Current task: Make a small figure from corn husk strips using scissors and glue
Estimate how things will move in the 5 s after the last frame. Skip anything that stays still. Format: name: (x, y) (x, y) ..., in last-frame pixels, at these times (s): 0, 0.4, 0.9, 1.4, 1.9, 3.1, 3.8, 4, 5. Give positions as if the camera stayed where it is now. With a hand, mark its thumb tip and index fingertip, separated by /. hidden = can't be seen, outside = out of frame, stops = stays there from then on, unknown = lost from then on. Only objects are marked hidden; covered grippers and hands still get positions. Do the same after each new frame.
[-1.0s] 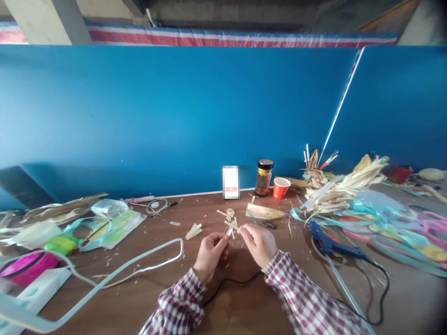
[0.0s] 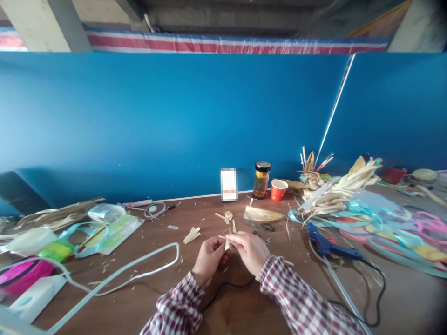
long thin husk stick: (261, 256) hidden hidden hidden (266, 242) (259, 254) stops
small folded husk strips: (227, 243) (232, 235) (230, 240) (234, 238) (190, 227) hidden hidden hidden hidden
left hand: (231, 242)/(229, 247) (232, 242)/(229, 248) (234, 246)/(234, 248) (234, 245)/(232, 251) (184, 232)/(188, 234) stops
right hand: (234, 239)/(224, 235) (253, 222)/(246, 216) (234, 244)/(225, 246) (253, 224)/(247, 218) (241, 237)/(238, 241) (237, 245)/(234, 247) stops

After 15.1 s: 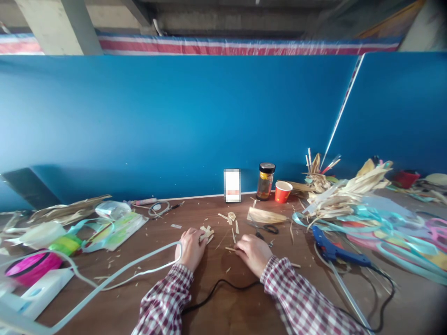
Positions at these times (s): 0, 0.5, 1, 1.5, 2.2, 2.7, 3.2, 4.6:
large bundle of dried corn husks: (348, 192) (348, 192) (348, 192) (348, 192) (352, 185) (354, 187) (354, 188) (371, 190)
right hand: (236, 250)/(235, 250) (236, 248)/(235, 250) (238, 251)/(236, 250) (326, 213)/(318, 206) (315, 199)/(312, 198) (315, 197)/(312, 194) (328, 213)/(319, 204) (339, 260)/(337, 247)

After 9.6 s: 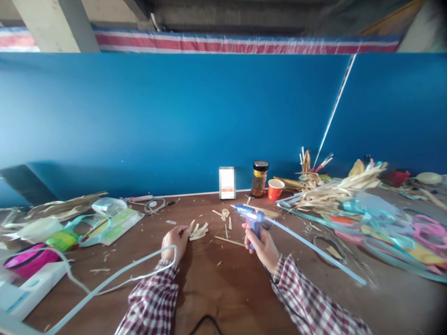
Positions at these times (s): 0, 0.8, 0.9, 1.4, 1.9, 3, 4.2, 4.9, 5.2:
blue hot glue gun: (252, 219) (249, 224) (254, 218) (333, 245) (328, 246) stops
left hand: (188, 229)/(190, 230) (190, 231)/(193, 228) (191, 232)/(193, 228) (193, 231)/(192, 229) (191, 232)/(191, 228) (196, 231)/(197, 230) (224, 241)/(225, 236) (224, 241)/(222, 232) (226, 245)/(225, 234)
right hand: (247, 228)/(243, 228) (245, 235)/(248, 223) (255, 234)/(259, 217) (356, 255)/(348, 247) (352, 258)/(344, 249) (215, 255)/(214, 247) (225, 231)/(224, 235) (222, 232)/(223, 238) (224, 231)/(226, 238)

